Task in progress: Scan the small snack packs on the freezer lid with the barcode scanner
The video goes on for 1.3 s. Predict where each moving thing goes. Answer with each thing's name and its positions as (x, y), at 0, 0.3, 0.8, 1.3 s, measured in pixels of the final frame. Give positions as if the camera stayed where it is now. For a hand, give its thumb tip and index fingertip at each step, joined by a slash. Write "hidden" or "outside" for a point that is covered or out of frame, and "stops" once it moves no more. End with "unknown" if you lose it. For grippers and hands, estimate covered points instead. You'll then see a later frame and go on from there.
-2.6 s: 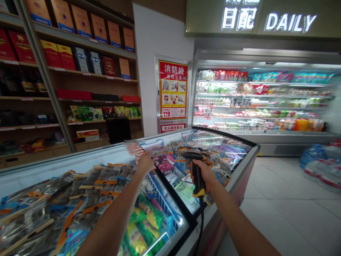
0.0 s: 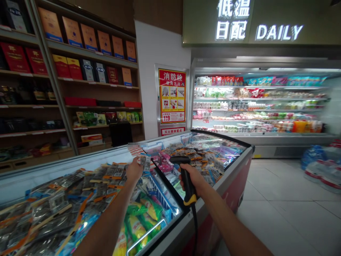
black and yellow barcode scanner: (186, 179) (186, 179) (204, 171) (222, 174)
blue-edged snack pack: (143, 163) (120, 168) hidden hidden
left hand: (140, 165)/(138, 158) (117, 166)/(114, 160) (142, 167)/(137, 157) (199, 179)/(191, 166)
right hand: (181, 165)/(179, 172) (182, 164)/(180, 170) (200, 160)/(199, 165) (218, 163)/(217, 168)

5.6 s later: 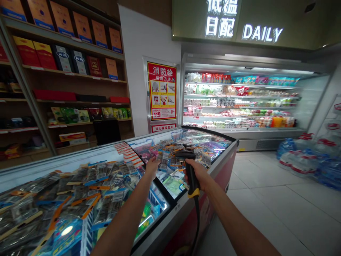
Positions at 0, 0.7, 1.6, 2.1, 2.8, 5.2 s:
black and yellow barcode scanner: (190, 173) (176, 177) (185, 166) (191, 167) (172, 175) (174, 172)
orange-edged snack pack: hidden hidden hidden (176, 161) (146, 152) (146, 150)
right hand: (186, 160)/(184, 166) (170, 163)/(169, 169) (183, 155)/(182, 160) (188, 156)/(187, 162) (168, 161)/(166, 168) (169, 159)/(168, 166)

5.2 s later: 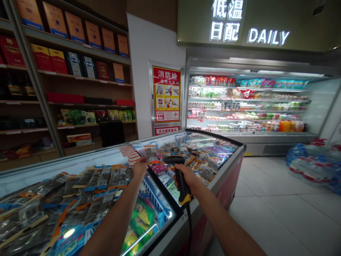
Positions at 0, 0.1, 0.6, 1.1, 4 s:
black and yellow barcode scanner: (181, 178) (180, 179) (178, 177) (180, 174) (197, 175)
orange-edged snack pack: (151, 154) (150, 153) (118, 156) (88, 175) hidden
left hand: (147, 163)/(147, 158) (146, 163)/(146, 157) (112, 167)/(111, 161) (78, 181)/(79, 174) (136, 159)/(130, 154)
right hand: (176, 165)/(174, 172) (175, 164)/(173, 173) (174, 164)/(174, 172) (177, 162)/(177, 168) (193, 163)/(192, 168)

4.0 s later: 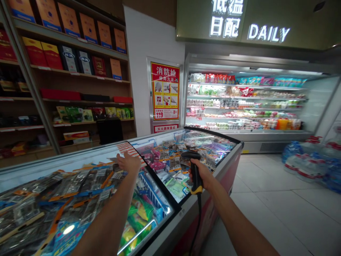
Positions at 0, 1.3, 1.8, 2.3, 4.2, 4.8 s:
black and yellow barcode scanner: (194, 171) (191, 176) (185, 177) (186, 174) (174, 182) (179, 175)
orange-edged snack pack: hidden (160, 156) (139, 155) (122, 161) hidden hidden
blue-edged snack pack: hidden hidden hidden hidden (142, 156) (132, 155)
left hand: (134, 157)/(127, 152) (160, 162)/(155, 151) (142, 162)/(136, 151) (121, 166)/(119, 158) (141, 159)/(141, 156) (131, 159)/(129, 157)
right hand: (191, 160)/(190, 165) (187, 162)/(184, 169) (181, 163)/(180, 171) (182, 162)/(181, 168) (169, 168)/(167, 175) (173, 162)/(173, 168)

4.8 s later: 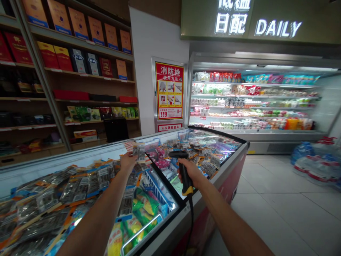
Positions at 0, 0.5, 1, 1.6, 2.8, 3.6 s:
black and yellow barcode scanner: (184, 172) (201, 167) (212, 168) (219, 170) (188, 175) (189, 169)
blue-edged snack pack: (139, 152) (123, 157) hidden hidden hidden hidden
orange-edged snack pack: hidden hidden hidden (190, 160) hidden (109, 157)
left hand: (137, 156)/(136, 154) (121, 159)/(116, 151) (137, 160)/(138, 157) (195, 163)/(185, 156) unknown
right hand: (178, 159)/(178, 165) (198, 157)/(197, 162) (209, 158)/(208, 163) (215, 158)/(214, 164) (184, 161)/(181, 168) (185, 157)/(184, 163)

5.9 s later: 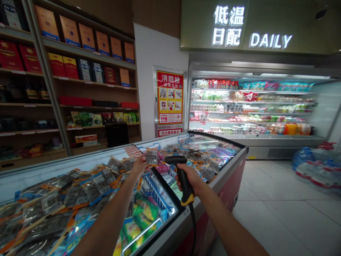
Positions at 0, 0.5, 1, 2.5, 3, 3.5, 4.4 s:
black and yellow barcode scanner: (182, 179) (185, 176) (197, 171) (188, 177) (190, 174) (196, 171) (212, 174)
orange-edged snack pack: hidden hidden hidden (159, 155) (136, 159) (106, 164) hidden
right hand: (179, 164)/(177, 172) (180, 163)/(179, 169) (194, 160)/(192, 165) (184, 163)/(182, 170) (186, 161)/(185, 168) (193, 160)/(192, 166) (208, 164)/(207, 169)

